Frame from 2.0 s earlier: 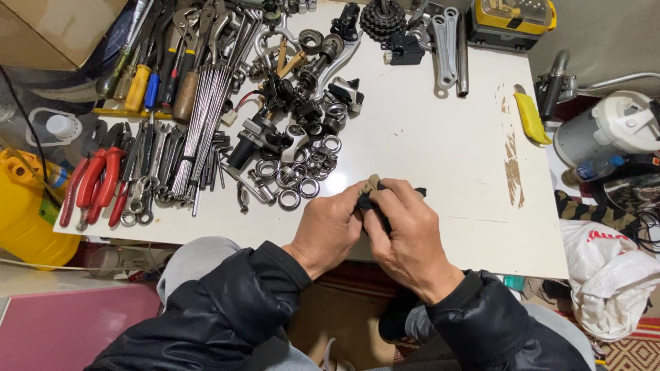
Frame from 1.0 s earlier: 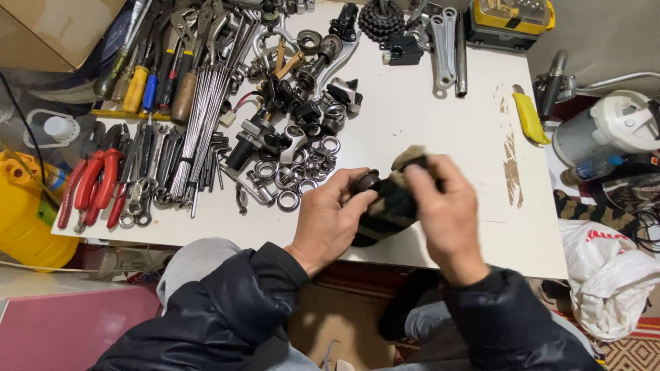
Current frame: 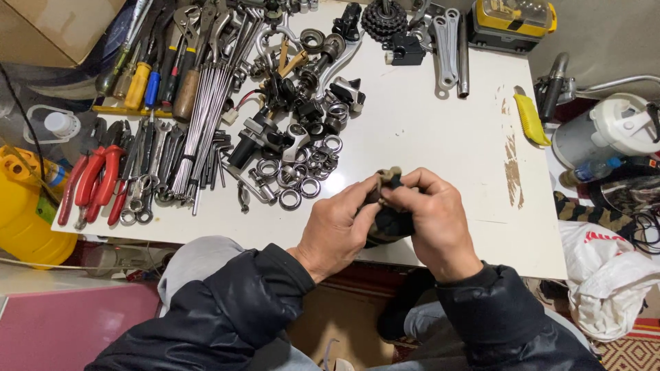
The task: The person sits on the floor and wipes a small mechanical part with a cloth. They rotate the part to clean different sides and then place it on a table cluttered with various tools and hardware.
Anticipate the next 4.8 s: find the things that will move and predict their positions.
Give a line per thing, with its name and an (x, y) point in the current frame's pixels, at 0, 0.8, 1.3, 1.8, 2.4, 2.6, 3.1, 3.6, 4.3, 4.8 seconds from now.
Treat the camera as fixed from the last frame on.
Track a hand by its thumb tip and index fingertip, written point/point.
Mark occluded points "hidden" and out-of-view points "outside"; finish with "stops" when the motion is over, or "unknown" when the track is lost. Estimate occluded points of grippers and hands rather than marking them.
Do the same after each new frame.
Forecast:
black and tan striped cloth: (390, 213) (390, 206) (389, 216) (378, 222) (379, 228) (384, 223) (387, 214) (378, 190) (389, 195) (384, 196)
left hand: (378, 201)/(383, 174) (375, 198)/(378, 171) (374, 206)/(376, 182) (362, 210)/(369, 192) (367, 211)/(375, 188) (372, 211)/(376, 189) (374, 205)/(375, 182) (364, 199)/(369, 183) (371, 196)/(375, 181) (368, 203)/(373, 188)
right hand: (382, 190)/(389, 189) (388, 183)/(401, 171) (386, 184)/(390, 174) (375, 205)/(377, 197) (378, 206)/(380, 199) (383, 196)/(386, 194) (386, 186)/(397, 175) (385, 180)/(384, 167) (390, 184)/(392, 171) (386, 182)/(385, 173)

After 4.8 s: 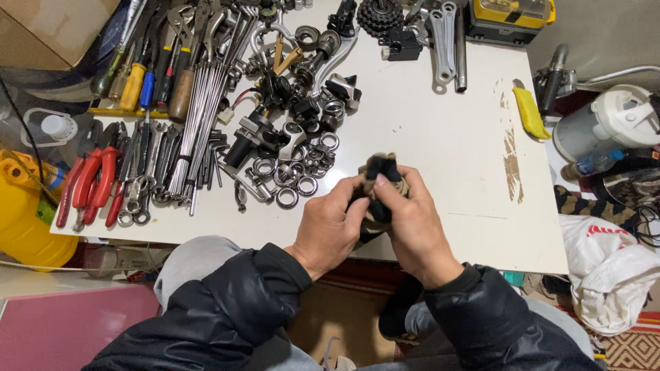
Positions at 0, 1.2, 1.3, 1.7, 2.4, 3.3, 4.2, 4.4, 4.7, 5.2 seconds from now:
black and tan striped cloth: (378, 193) (378, 192) (382, 194) (385, 182) (374, 179) (388, 196) (381, 187) (383, 184) (391, 198) (391, 198)
left hand: (363, 199)/(368, 184) (367, 196)/(369, 176) (369, 195)/(368, 174) (370, 194)/(375, 174) (362, 199)/(370, 192) (378, 196)/(374, 171) (370, 196)/(372, 177) (366, 197)/(374, 192) (384, 195)/(372, 173) (386, 196)/(372, 178)
right hand: (380, 178)/(380, 169) (378, 182)/(380, 177) (383, 177)/(391, 174) (384, 187)/(387, 176) (377, 197)/(374, 184) (389, 174)/(397, 173) (381, 184)/(386, 181) (384, 192)/(383, 183) (395, 178)/(404, 169) (397, 179)/(402, 172)

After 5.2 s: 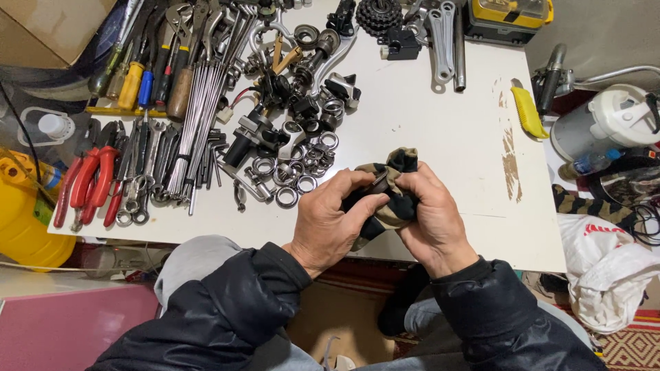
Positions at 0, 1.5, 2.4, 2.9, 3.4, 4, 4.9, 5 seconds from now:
black and tan striped cloth: (392, 198) (388, 197) (374, 182) (387, 193) (396, 189) (397, 207) (383, 211) (385, 214)
small round metal bearing cup: (376, 183) (369, 187) (365, 189) (362, 191) (369, 196) (374, 200) (360, 195) (363, 202)
left hand: (387, 196)/(373, 178) (375, 195)/(375, 173) (358, 172)/(367, 175) (358, 176)/(368, 181) (363, 181)/(368, 189) (369, 185)/(377, 187) (362, 179)/(368, 174) (365, 188)/(371, 181)
right hand: (398, 178)/(403, 172) (390, 180)/(396, 170) (372, 205)/(374, 165) (387, 199)/(384, 165) (398, 180)/(397, 154) (399, 189)/(395, 162) (383, 194)/(380, 182) (387, 202)/(384, 190)

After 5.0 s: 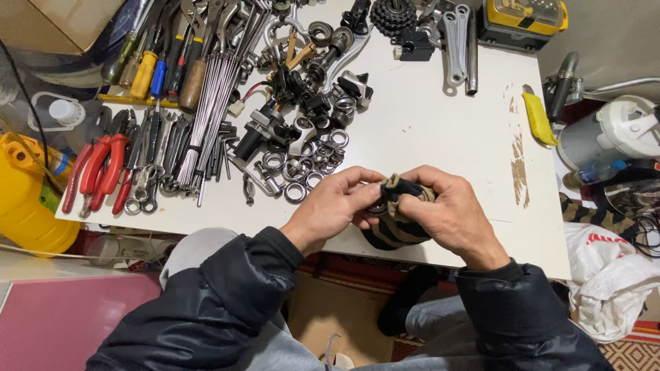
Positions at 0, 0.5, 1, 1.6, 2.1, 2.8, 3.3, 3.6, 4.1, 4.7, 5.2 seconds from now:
black and tan striped cloth: (397, 214) (406, 200) (395, 212) (393, 217) (392, 224) (394, 229) (398, 231) (397, 231) (404, 218) (405, 226) (398, 220)
left hand: (379, 187)/(383, 181) (374, 179)/(380, 175) (371, 177)/(373, 175) (375, 180)/(378, 177) (375, 177)/(377, 175) (378, 188)/(381, 182) (386, 198)/(391, 192) (378, 190)/(378, 186) (376, 183)/(375, 178) (379, 182)/(380, 178) (383, 195)/(381, 180)
right hand: (399, 202)/(397, 190) (410, 183)/(405, 167) (398, 203)/(392, 193) (402, 203)/(398, 196) (400, 208)/(394, 198) (402, 216)/(396, 208) (408, 207)/(401, 196) (400, 214)/(395, 202) (408, 195)/(406, 181) (403, 199)/(400, 190) (397, 190)/(396, 181)

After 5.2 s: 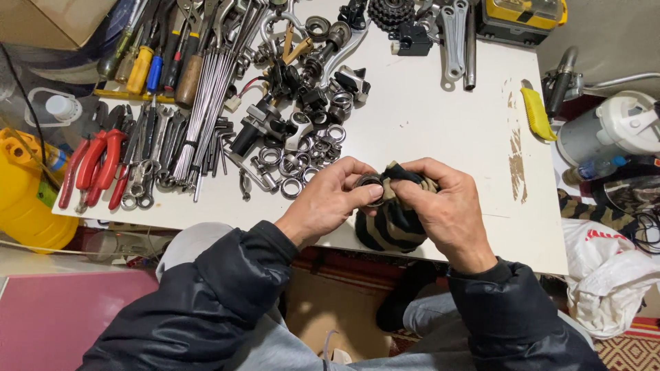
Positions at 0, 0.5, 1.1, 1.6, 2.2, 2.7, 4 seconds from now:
black and tan striped cloth: (395, 214) (397, 220) (401, 224) (399, 224) (407, 219) (399, 220) (394, 218)
left hand: (380, 190)/(378, 175) (383, 198)/(384, 187) (384, 211)/(386, 200) (379, 198)/(381, 180) (384, 195)/(382, 175) (382, 207)/(374, 189) (386, 215)/(380, 197)
right hand: (394, 185)/(392, 176) (396, 194)/(390, 184) (395, 201)/(389, 191) (397, 201)/(392, 194) (410, 195)/(408, 183) (397, 199)/(393, 189) (387, 199)/(384, 186)

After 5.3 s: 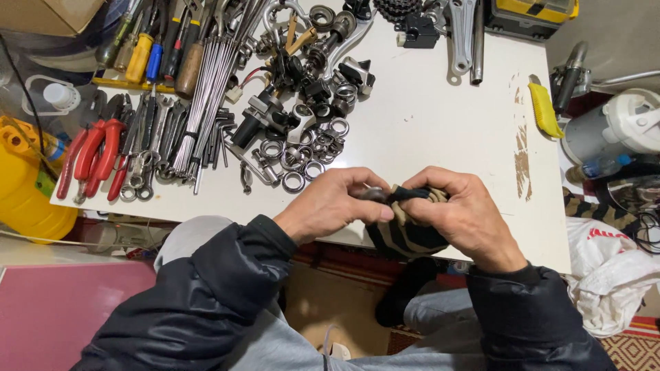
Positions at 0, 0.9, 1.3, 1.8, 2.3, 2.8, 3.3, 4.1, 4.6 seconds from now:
black and tan striped cloth: (406, 224) (408, 211) (397, 197) (408, 197) (390, 201) (393, 203) (402, 209) (392, 187) (391, 203)
small round metal bearing cup: (372, 196) (375, 184) (372, 182) (387, 183) (381, 180) (381, 179) (388, 186) hidden hidden
left hand: (393, 219)/(391, 193) (395, 199)/(390, 178) (373, 161)/(385, 172) (383, 181)/(394, 163) (385, 180)/(387, 161) (390, 187)/(384, 162) (398, 202)/(398, 165) (376, 163)/(384, 176) (385, 172)/(386, 171)
right hand: (406, 210)/(396, 199) (416, 189)/(415, 174) (401, 173)/(401, 170) (422, 159)/(420, 153) (392, 186)/(391, 167) (393, 190)/(395, 175) (399, 192)/(408, 185) (389, 181)/(382, 161) (393, 183)/(395, 173)

